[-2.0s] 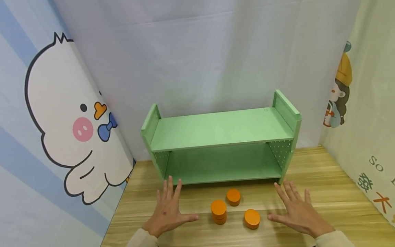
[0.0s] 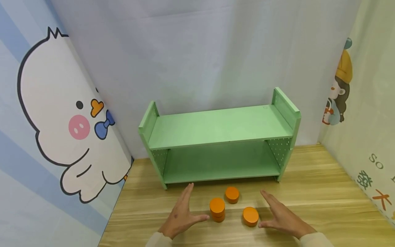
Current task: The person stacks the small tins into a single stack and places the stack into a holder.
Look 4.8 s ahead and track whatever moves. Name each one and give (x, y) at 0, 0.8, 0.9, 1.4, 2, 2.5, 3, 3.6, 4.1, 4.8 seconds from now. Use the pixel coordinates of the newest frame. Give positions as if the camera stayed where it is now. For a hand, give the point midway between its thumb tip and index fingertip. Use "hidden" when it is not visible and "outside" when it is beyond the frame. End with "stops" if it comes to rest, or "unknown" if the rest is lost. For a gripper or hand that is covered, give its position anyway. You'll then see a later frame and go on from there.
small round orange tin: (250, 216) (250, 216) (250, 216) (250, 216) (250, 216) (250, 216) (251, 216) (250, 213) (247, 210) (244, 205)
left hand: (199, 194) (205, 199) (206, 200) (210, 202) (214, 202) stops
right hand: (254, 202) (249, 204) (249, 204) (248, 206) (247, 207) (246, 209) (246, 209) (245, 207) (243, 204) (240, 199)

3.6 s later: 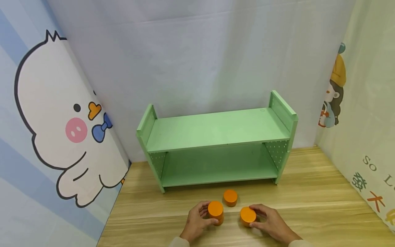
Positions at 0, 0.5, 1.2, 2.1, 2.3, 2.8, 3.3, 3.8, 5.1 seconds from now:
small round orange tin: (248, 216) (245, 213) (242, 208) (236, 204) (234, 204) (231, 203) (230, 203) (226, 203) (217, 205)
right hand: (243, 209) (241, 207) (238, 202) (232, 199) (231, 198) (228, 198) (226, 198) (222, 198) (213, 199)

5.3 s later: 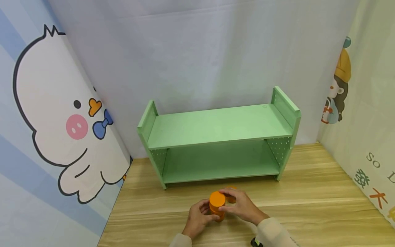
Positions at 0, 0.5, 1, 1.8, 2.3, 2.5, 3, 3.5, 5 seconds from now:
right hand: (214, 195) (213, 195) (214, 195) (222, 189) (226, 188) stops

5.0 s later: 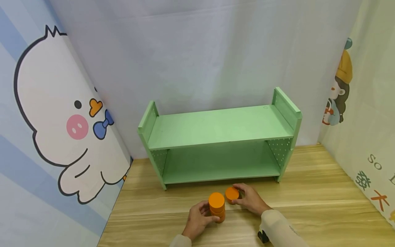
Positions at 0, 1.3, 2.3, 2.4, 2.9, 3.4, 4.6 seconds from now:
small round orange tin: (232, 195) (233, 193) (231, 189) (231, 188) (231, 186) (231, 186) (227, 190)
right hand: (227, 189) (229, 186) (227, 183) (227, 183) (227, 181) (226, 180) (223, 184)

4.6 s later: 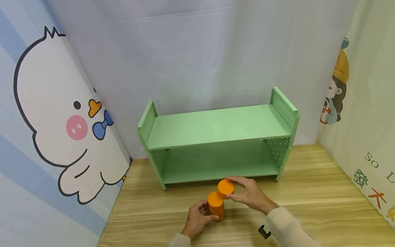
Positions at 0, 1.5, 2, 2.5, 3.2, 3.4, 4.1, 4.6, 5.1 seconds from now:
small round orange tin: (226, 189) (218, 193) (216, 194) stops
right hand: (222, 183) (214, 187) (212, 188) (211, 189) (215, 190) (217, 191) (218, 200) (217, 202) (216, 203)

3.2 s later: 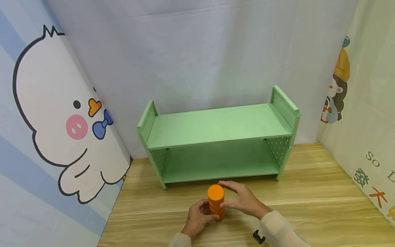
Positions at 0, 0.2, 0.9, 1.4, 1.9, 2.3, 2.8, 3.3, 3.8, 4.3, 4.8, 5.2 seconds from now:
stack of two orange tins: (218, 213) (218, 213) (218, 213) (218, 213) (217, 213) (217, 213) (218, 213) (220, 211) (222, 209) (222, 205) (223, 200) (223, 197)
small round orange tin: (216, 205) (216, 205) (216, 205) (216, 205) (216, 206) (216, 205) (217, 205) (219, 203) (221, 199) (222, 195) (223, 190) (223, 186)
small round orange tin: (216, 194) (216, 194) (216, 194) (216, 194) (216, 195) (216, 195) (217, 194) (219, 191) (220, 188) (222, 184) (221, 177) (222, 173)
left hand: (213, 202) (214, 203) (212, 203) (213, 203) (212, 204) (212, 203) (213, 203) (214, 202) (216, 199) (217, 195) (218, 192) (218, 189)
right hand: (215, 189) (217, 190) (219, 199) (218, 201) stops

